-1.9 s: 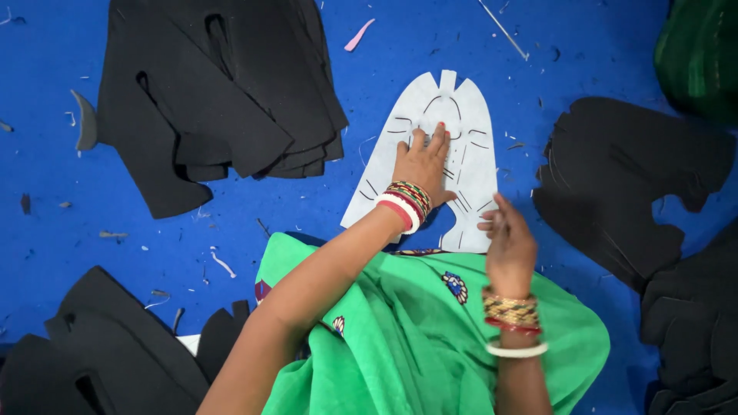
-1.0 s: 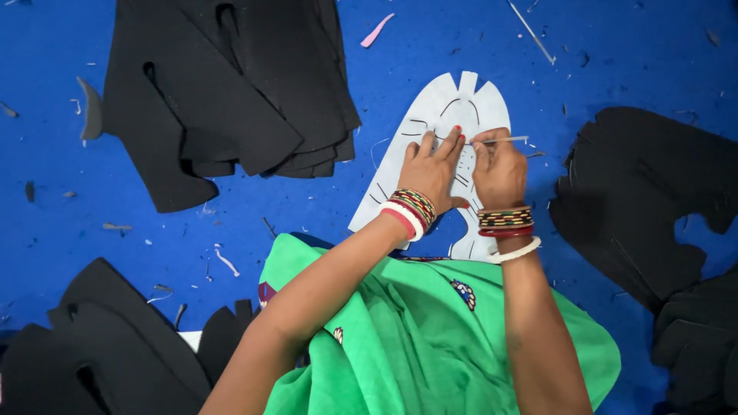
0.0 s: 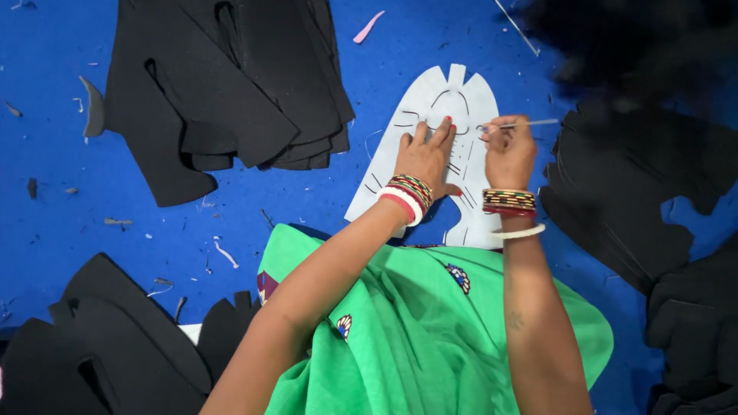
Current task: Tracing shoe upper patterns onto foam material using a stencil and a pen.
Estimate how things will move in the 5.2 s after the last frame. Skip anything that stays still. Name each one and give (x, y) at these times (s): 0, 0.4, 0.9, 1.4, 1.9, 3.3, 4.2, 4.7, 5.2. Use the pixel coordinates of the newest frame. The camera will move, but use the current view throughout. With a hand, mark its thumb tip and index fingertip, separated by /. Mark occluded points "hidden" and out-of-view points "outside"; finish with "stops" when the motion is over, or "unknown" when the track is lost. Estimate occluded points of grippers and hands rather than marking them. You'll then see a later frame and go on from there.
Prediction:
thin clear pen refill: (519, 123) (515, 131) (516, 131) (516, 114) (500, 121) (470, 74) (493, 93) (489, 101) (460, 105)
left hand: (456, 196)/(451, 126) (456, 196)/(451, 126) (458, 196)/(451, 126) (456, 196)/(449, 125) (456, 197)/(450, 125) (455, 193)/(446, 127) (456, 194)/(448, 123) (452, 195)/(442, 130) (444, 198)/(420, 140)
right hand: (489, 126)/(492, 126) (494, 134)/(496, 133) (498, 138)/(501, 134) (489, 119)/(493, 118) (484, 127)/(486, 124) (451, 87)/(451, 84) (473, 100)/(475, 97) (458, 101)/(464, 98) (437, 113)/(439, 110)

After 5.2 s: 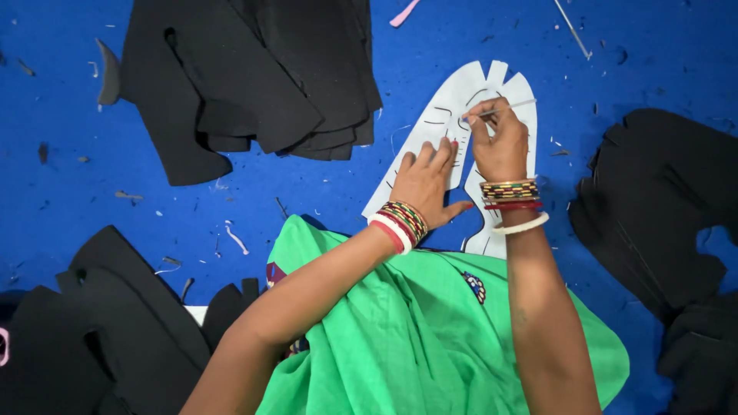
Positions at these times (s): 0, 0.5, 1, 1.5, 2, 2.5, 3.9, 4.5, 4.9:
white shoe upper stencil: (467, 156) (463, 154) (460, 154) (457, 151) (461, 151) (475, 150) hidden outside outside
thin clear pen refill: (499, 110) (485, 112) (482, 98) (465, 87) (476, 101) (438, 84) hidden outside outside
black foam shoe upper: (671, 198) (671, 198) (671, 198) (671, 198) (671, 198) (671, 198) (671, 198) (641, 226) (514, 129)
right hand: (472, 115)/(476, 112) (474, 123)/(473, 121) (464, 114)/(466, 113) (443, 98)/(446, 96) (459, 110)/(459, 107) (437, 100)/(439, 98) unknown

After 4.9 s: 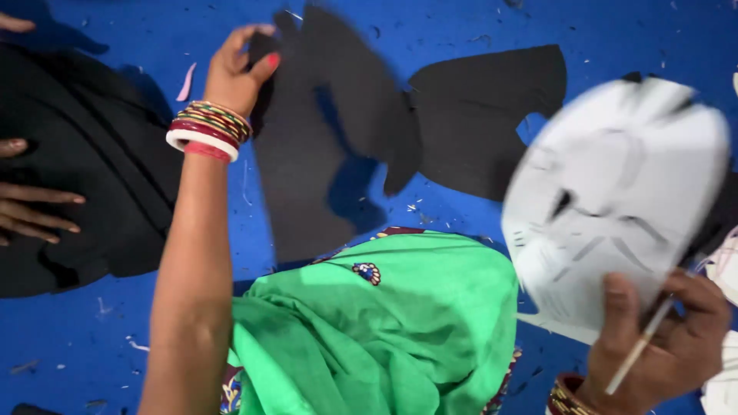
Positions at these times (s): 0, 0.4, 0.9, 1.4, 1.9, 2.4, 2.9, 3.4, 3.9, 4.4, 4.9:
white shoe upper stencil: (605, 202) (375, 124) (306, 137) (307, 136) (308, 138) (307, 138) (313, 141) (315, 139) (305, 136) stops
thin clear pen refill: (640, 345) (525, 213) (364, 128) (364, 125) (364, 125) (363, 125) (363, 129) (394, 171) (364, 102) (325, 96) (327, 76)
black foam shoe upper: (323, 121) (258, 120) hidden hidden hidden hidden hidden hidden hidden hidden hidden
left hand: (282, 64)/(273, 33) (306, 149)/(278, 112) (257, 159)/(246, 138) (251, 153)/(244, 137) (250, 153)/(247, 138) (253, 153)/(260, 122) (293, 135)/(297, 112) (328, 153)/(299, 112) stops
right hand: (616, 290)/(658, 295) (466, 169)/(480, 147) (348, 119)/(354, 102) (346, 116)/(353, 98) (347, 119)/(355, 99) (347, 119)/(357, 101) (349, 122)/(360, 108) (381, 163)/(388, 147) (339, 110)/(335, 104) (306, 108)/(310, 104) (311, 89)/(313, 87)

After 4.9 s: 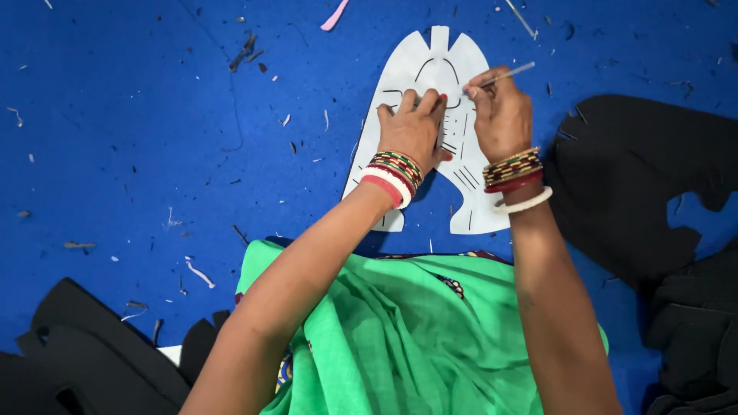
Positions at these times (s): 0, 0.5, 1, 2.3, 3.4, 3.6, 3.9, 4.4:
white shoe upper stencil: (436, 127) (435, 127) (435, 129) (428, 128) (420, 130) stops
thin clear pen refill: (499, 77) (477, 95) (510, 79) (472, 42) (461, 28) (440, 44) (415, 58) (415, 71)
left hand: (447, 159)/(440, 99) (446, 157)/(438, 104) (446, 160)/(441, 101) (444, 154)/(438, 96) (441, 145)/(438, 97) (442, 147)/(441, 110) (448, 152)/(450, 114) (443, 149)/(443, 121)
right hand: (472, 84)/(475, 83) (462, 101)/(463, 101) (482, 88)/(487, 84) (450, 53)/(454, 51) (436, 45)/(440, 43) (413, 68)/(415, 62) (392, 81)/(395, 76) (408, 82)/(407, 80)

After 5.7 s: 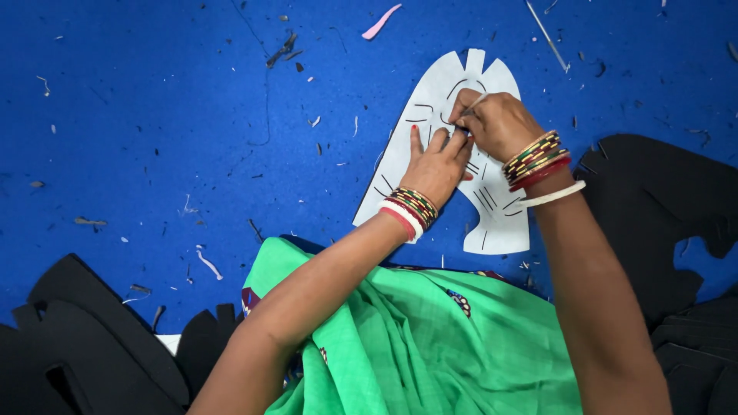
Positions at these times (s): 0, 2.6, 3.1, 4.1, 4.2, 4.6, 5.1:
white shoe upper stencil: (455, 150) hidden (485, 151) (487, 146) (486, 148) (490, 147) (493, 148)
thin clear pen refill: (473, 105) hidden (550, 194) (543, 182) stops
black foam shoe upper: (652, 213) (509, 147) (486, 231) hidden hidden hidden hidden
left hand: (467, 175)/(466, 140) (471, 175)/(490, 127) (414, 113)/(424, 105) (422, 131)/(428, 112) (423, 130)/(428, 112) (429, 125)/(463, 100) (485, 146)/(512, 118)

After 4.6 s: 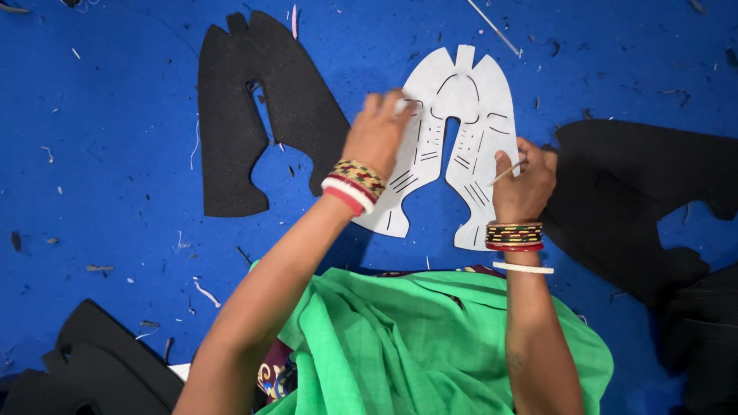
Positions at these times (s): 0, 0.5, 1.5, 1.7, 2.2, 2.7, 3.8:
thin clear pen refill: (507, 172) (505, 171) (532, 176) (537, 160) (479, 77) (441, 76) (439, 71)
left hand: (386, 133)/(413, 104) (443, 144)/(465, 113) (455, 172)/(461, 115) (454, 174)/(460, 115) (452, 166)/(457, 113) (451, 162)/(451, 131) (446, 159)/(458, 117)
right hand: (500, 155)/(518, 142) (499, 156)/(517, 143) (517, 151)/(509, 134) (513, 143)/(507, 130) (448, 91)/(453, 85) (421, 88)/(424, 84) (423, 91)/(429, 84)

